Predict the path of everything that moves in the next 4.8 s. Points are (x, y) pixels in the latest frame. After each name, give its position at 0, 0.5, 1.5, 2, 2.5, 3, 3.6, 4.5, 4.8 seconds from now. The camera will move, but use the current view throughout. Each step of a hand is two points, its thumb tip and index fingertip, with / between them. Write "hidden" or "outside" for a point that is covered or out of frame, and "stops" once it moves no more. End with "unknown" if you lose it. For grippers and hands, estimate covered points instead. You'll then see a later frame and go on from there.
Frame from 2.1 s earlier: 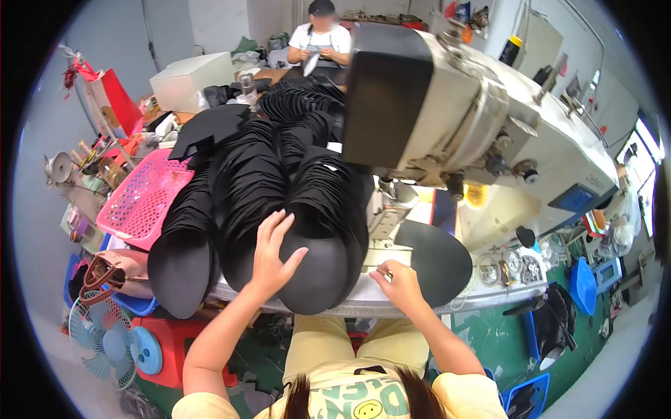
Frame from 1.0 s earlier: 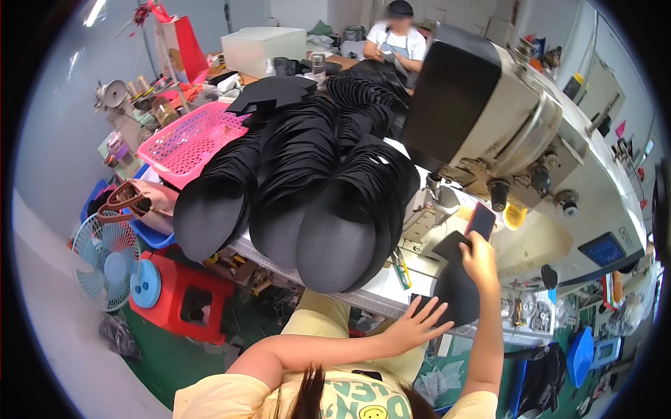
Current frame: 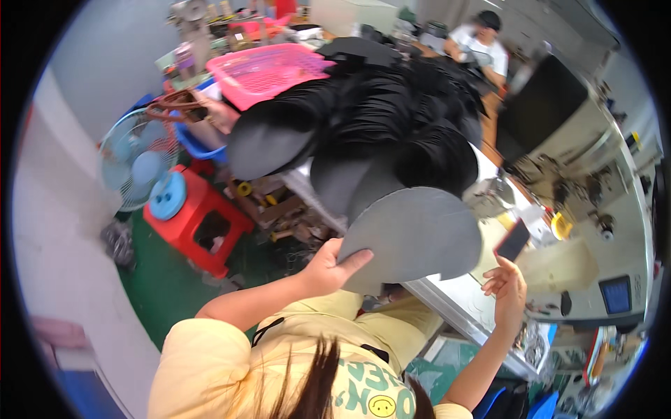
flat black leather cutout: (411, 237) (283, 255) (276, 276) (247, 311) (229, 304) stops
bunch of black shoe uppers: (397, 200) (397, 200) (397, 200) (397, 200) (397, 200) (397, 200) (394, 199) (395, 209) (416, 218)
left hand: (369, 254)/(378, 248) (268, 272)/(269, 259) (265, 285)/(262, 279) (242, 316)/(240, 316) (246, 332)/(249, 336) (280, 251)/(293, 256) (402, 154)/(412, 144) (413, 152)/(416, 145) (396, 129)/(403, 147)
right hand: (515, 269)/(498, 258) (446, 232)/(440, 217) (518, 208)/(508, 205) (531, 198)/(525, 199) (531, 201)/(526, 198) (507, 227)/(504, 224) (408, 163)/(407, 160) (414, 183)/(410, 177) (430, 201)/(410, 188)

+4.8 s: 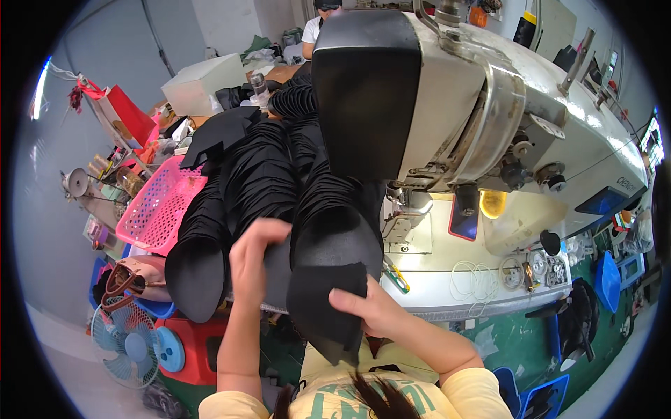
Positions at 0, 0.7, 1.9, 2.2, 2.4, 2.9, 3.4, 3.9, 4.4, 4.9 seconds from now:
yellow-green thread snips: (395, 277) (395, 277) (395, 277) (395, 277) (395, 277) (395, 277) (395, 277) (395, 277) (410, 273) (468, 251)
bunch of black shoe uppers: (329, 309) (332, 341) (263, 299) (266, 297) (274, 286) (260, 285) (217, 211) (223, 210) (217, 207) (350, 352)
left hand: (263, 233)/(285, 237) (329, 329)/(315, 314) (226, 307)/(222, 291) (226, 291)/(225, 279) (242, 280)/(227, 248) (216, 261)/(214, 243) (189, 178)/(179, 143) (211, 208)/(209, 193) (191, 167)/(192, 146) (262, 323)/(265, 300)
right hand: (327, 292)/(309, 281) (341, 311)/(324, 292) (309, 282)/(299, 269) (308, 263)/(302, 259) (299, 269)/(298, 257) (296, 265)/(297, 260) (286, 246)/(290, 242) (336, 259)/(337, 255) (426, 286)/(421, 277) (474, 267)/(476, 261)

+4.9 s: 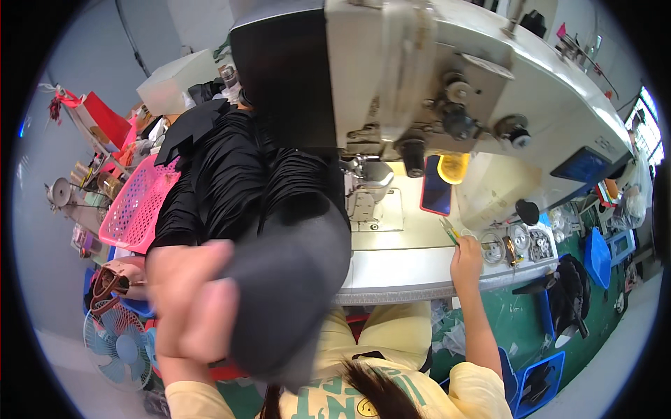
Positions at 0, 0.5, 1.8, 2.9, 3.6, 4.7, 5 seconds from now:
bunch of black shoe uppers: (278, 299) (439, 261) (438, 248) stops
bunch of black shoe uppers: (309, 215) (309, 215) (309, 215) (317, 250) (294, 260) (343, 262) (335, 265)
left hand: (221, 285)/(217, 257) (427, 224)/(435, 196) (418, 229)/(409, 194) (302, 212)/(301, 197) (270, 192)/(278, 184) (342, 316)/(338, 307) (327, 308)/(323, 292)
right hand: (458, 247)/(458, 240) (470, 257)/(475, 248) (440, 228)/(450, 211) (316, 185)/(313, 202) (299, 240)/(298, 239) (380, 304)/(368, 276) (379, 309)/(370, 285)

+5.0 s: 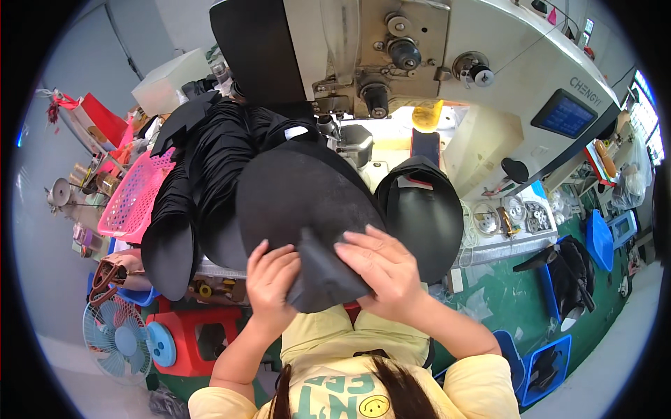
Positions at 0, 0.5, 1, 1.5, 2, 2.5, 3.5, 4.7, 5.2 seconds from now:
bunch of black shoe uppers: (311, 230) (376, 262) (423, 232) (417, 238) (421, 239) (421, 224) stops
bunch of black shoe uppers: hidden (296, 211) (296, 211) (296, 211) (296, 211) (296, 211) (298, 214) (299, 240) (307, 262)
left hand: (309, 280)/(303, 262) (330, 279)/(336, 264) (401, 231)/(390, 203) (397, 204)/(401, 195) (398, 193)/(401, 181) (403, 169)/(409, 146) (275, 168)/(275, 143) (263, 207)/(263, 185) (274, 258)/(271, 224)
right hand: (361, 274)/(345, 245) (440, 271)/(429, 243) (452, 208)/(459, 203) (440, 218)/(447, 199) (400, 264)/(414, 228) (425, 229)/(429, 208) (313, 251)/(305, 231) (292, 221)/(282, 218) (306, 225)/(288, 235)

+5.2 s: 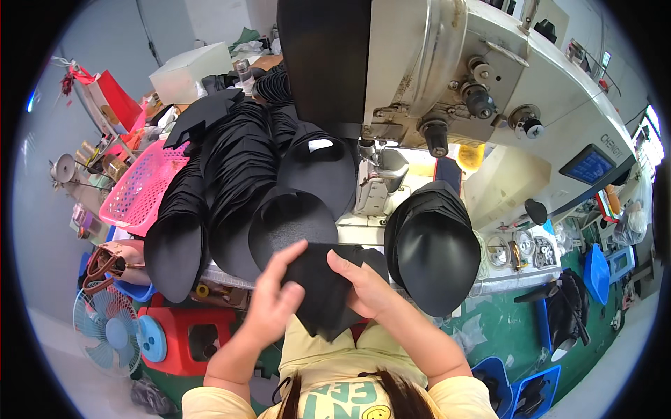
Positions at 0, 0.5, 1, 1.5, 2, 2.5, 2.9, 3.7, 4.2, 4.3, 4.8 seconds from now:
bunch of black shoe uppers: (331, 287) (352, 297) (341, 302) (357, 256) (355, 270) (368, 324) (439, 305) (438, 268) (435, 265) (436, 269) (438, 271)
left hand: (298, 281)/(296, 243) (337, 335)/(319, 292) (355, 347)/(330, 332) (323, 305)/(337, 285) (312, 293)/(326, 278) (317, 308)/(329, 292) (410, 286)/(416, 280) (409, 235)/(417, 217) (392, 269)/(391, 253) (406, 258)/(406, 247) (412, 231)/(419, 200)
right hand: (333, 249)/(310, 255) (340, 309)/(341, 286) (374, 319)/(362, 300) (387, 304)/(384, 273) (389, 322)/(383, 299) (416, 319)/(405, 286) (474, 271)/(475, 262) (448, 265)/(472, 238) (402, 300)/(417, 264) (413, 293)/(426, 260) (425, 273)/(430, 257)

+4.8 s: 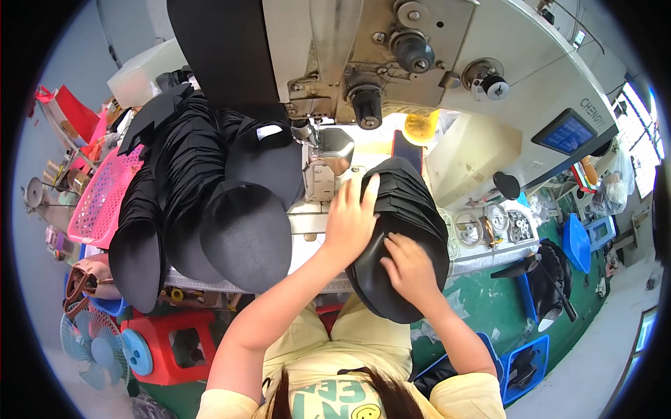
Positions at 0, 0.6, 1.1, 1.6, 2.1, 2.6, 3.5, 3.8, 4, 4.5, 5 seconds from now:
yellow-green thread snips: hidden (421, 208) (445, 220) (445, 224) (453, 232) hidden hidden hidden hidden hidden hidden
bunch of black shoe uppers: (399, 257) (371, 261) (403, 230) (404, 227) (391, 227) stops
bunch of black shoe uppers: (245, 237) (245, 237) (245, 237) (245, 237) (248, 234) (271, 175) (242, 179) (221, 228) (231, 252) (248, 273) (265, 287)
left hand: (370, 213)/(373, 180) (320, 233)/(330, 201) (360, 178)/(372, 150) (395, 233)/(408, 203) (219, 212)/(206, 196) (246, 133)/(240, 119) (223, 146)/(220, 105) (223, 246)/(177, 185) (189, 238)/(184, 225) (178, 256)/(187, 257) (225, 318)/(196, 288)
right hand: (388, 258)/(391, 240) (426, 235)/(427, 226) (443, 240)/(443, 231) (441, 235)/(448, 234) (452, 235)/(456, 235) (458, 239)/(465, 235) (258, 243)/(258, 213) (260, 178)/(224, 178) (227, 217)/(211, 214) (206, 280)/(208, 259) (216, 306)/(223, 281)

